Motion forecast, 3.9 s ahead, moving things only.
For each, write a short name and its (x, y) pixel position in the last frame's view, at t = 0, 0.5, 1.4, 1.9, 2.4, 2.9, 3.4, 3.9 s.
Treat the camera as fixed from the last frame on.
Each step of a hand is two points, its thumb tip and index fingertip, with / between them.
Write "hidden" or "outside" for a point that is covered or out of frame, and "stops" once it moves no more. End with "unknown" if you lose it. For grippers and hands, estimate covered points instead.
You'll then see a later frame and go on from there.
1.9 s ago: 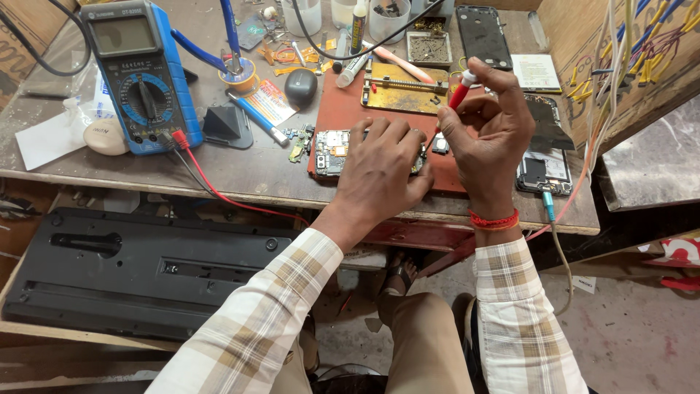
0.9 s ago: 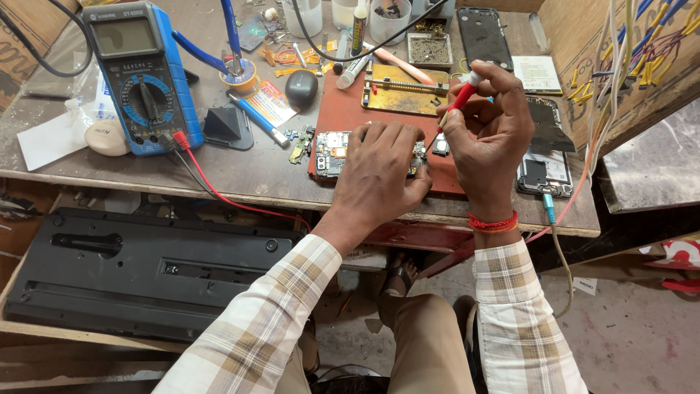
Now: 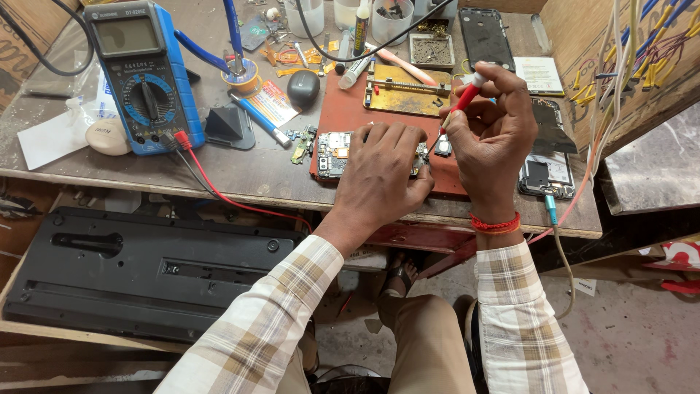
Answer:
red precision screwdriver with white cap: (463, 102) (464, 102) (464, 102) (455, 105) (463, 102) (461, 104) (452, 113) (457, 107)
right hand: (459, 110)/(478, 73) (458, 109)/(481, 73) (459, 110)/(480, 74) (453, 115)/(471, 77) (458, 111)/(478, 75) (457, 113)/(476, 76) (440, 119)/(464, 88) (439, 115)/(466, 72)

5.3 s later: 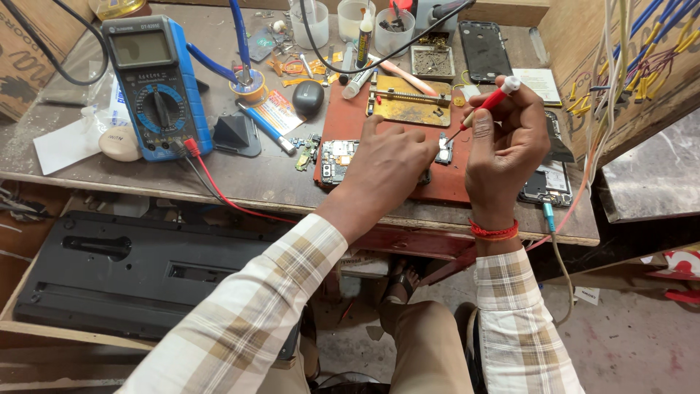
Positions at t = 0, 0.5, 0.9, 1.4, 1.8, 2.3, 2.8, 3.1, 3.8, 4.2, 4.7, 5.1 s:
red precision screwdriver with white cap: (487, 106) (493, 106) (496, 107) (495, 108) (479, 109) (465, 112) stops
left hand: (417, 157)/(421, 158) (424, 154)/(430, 152) (429, 153)/(435, 152) (427, 160)/(430, 162) (414, 147)/(414, 150) stops
right hand: (480, 109)/(498, 84) (489, 109)/(508, 88) (489, 110)/(509, 89) (491, 109)/(509, 89) (473, 111)/(509, 82) (458, 116)/(486, 90) stops

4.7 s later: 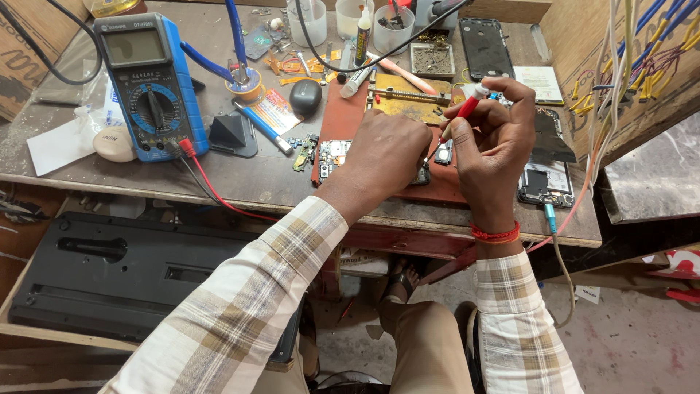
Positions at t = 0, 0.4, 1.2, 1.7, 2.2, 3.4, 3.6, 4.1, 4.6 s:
red precision screwdriver with white cap: (464, 113) (466, 112) (502, 111) (511, 110) (523, 111) stops
left hand: (411, 150)/(414, 153) (412, 151)/(415, 154) (424, 146)/(427, 145) (442, 148)/(445, 149) (442, 158)/(443, 165) (437, 160)/(441, 162) (441, 158)/(443, 159) (439, 170)/(443, 166) (418, 141)/(417, 138)
right hand: (455, 118)/(484, 90) (459, 117)/(488, 90) (497, 115)/(535, 92) (502, 116)/(545, 93) (515, 114)/(560, 95) stops

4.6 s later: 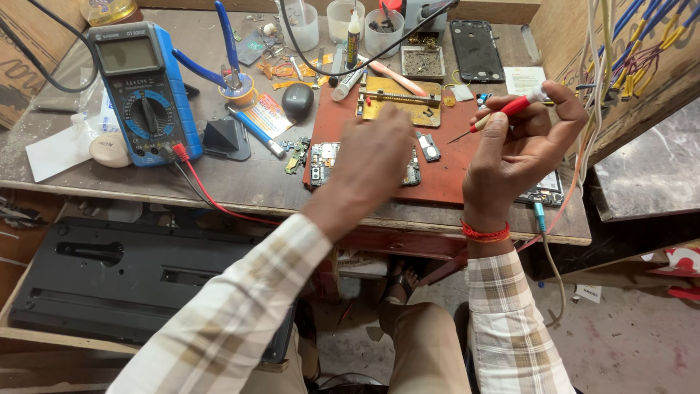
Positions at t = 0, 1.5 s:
red precision screwdriver with white cap: (506, 112) (467, 133)
left hand: (407, 142)/(406, 139) (352, 142)/(352, 132)
right hand: (501, 115)/(539, 94) (446, 146)/(448, 131)

